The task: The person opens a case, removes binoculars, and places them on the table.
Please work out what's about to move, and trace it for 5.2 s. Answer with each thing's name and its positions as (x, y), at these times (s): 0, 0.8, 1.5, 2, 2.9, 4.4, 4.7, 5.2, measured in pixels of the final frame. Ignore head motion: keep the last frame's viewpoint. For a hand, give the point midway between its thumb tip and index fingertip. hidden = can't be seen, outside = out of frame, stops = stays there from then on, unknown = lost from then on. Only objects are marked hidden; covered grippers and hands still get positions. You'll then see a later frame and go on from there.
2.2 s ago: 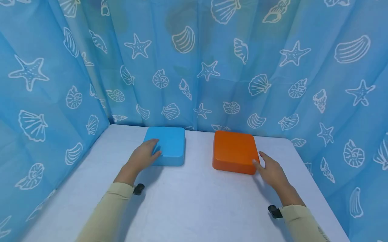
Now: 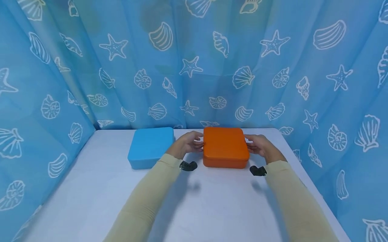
orange square lid: (226, 143) (225, 141) (219, 146) (219, 159) (225, 190) (224, 198) stops
left hand: (206, 136) (207, 139) (199, 143) (198, 153) (201, 184) (202, 196) (203, 194) (201, 161)
right hand: (249, 137) (244, 139) (239, 141) (241, 154) (248, 182) (246, 191) (247, 189) (238, 155)

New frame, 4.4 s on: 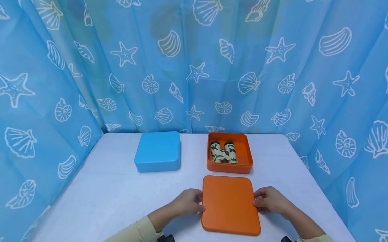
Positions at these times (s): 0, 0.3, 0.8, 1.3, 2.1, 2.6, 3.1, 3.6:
camouflage binoculars: (223, 153) (223, 153) (223, 153) (223, 153) (223, 153) (224, 152) (231, 144) (250, 138)
left hand: (208, 200) (208, 199) (206, 165) (214, 154) (216, 150) stops
right hand: (252, 197) (253, 195) (244, 160) (228, 152) (223, 153) (226, 150) (232, 142) (250, 137)

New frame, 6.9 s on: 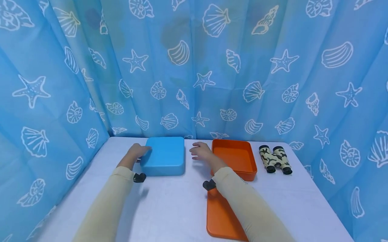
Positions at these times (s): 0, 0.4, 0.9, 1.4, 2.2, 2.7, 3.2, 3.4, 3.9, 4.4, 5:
right hand: (195, 146) (190, 148) (189, 145) (190, 145) (191, 150) (189, 150) (189, 149) (190, 147) (189, 137) (190, 139) (189, 141)

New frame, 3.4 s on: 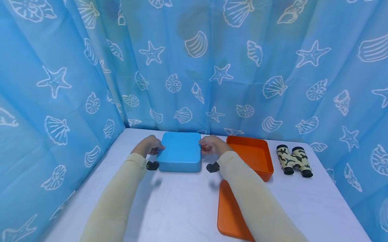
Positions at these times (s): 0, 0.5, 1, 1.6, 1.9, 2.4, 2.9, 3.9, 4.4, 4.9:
blue square lid: (180, 147) (180, 148) (181, 148) (180, 149) (179, 151) (177, 157) (174, 169) (166, 194) (167, 202) (167, 202)
left hand: (165, 143) (164, 139) (167, 137) (167, 138) (166, 139) (164, 143) (161, 152) (153, 173) (154, 180) (154, 181)
right hand: (203, 142) (203, 133) (204, 134) (203, 137) (203, 139) (203, 144) (202, 155) (197, 176) (198, 183) (196, 187)

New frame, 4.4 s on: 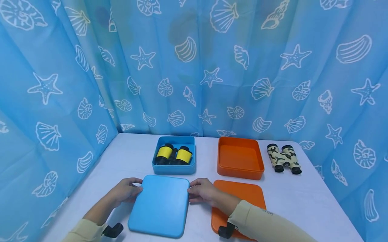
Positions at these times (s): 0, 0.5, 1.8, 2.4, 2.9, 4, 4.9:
yellow and black binoculars: (174, 155) (174, 155) (174, 155) (174, 154) (173, 153) (174, 149) (180, 143)
left hand: (148, 183) (148, 184) (162, 157) (169, 152) stops
right hand: (191, 184) (190, 188) (187, 156) (179, 150) (175, 152) (177, 147) (184, 140)

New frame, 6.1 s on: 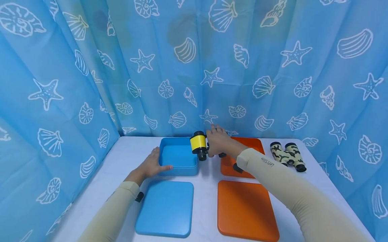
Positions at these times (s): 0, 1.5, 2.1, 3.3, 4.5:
yellow and black binoculars: (209, 145) (254, 161) (275, 167) (299, 193) (300, 202)
right hand: (211, 142) (254, 158) (274, 165) (296, 192) (300, 201)

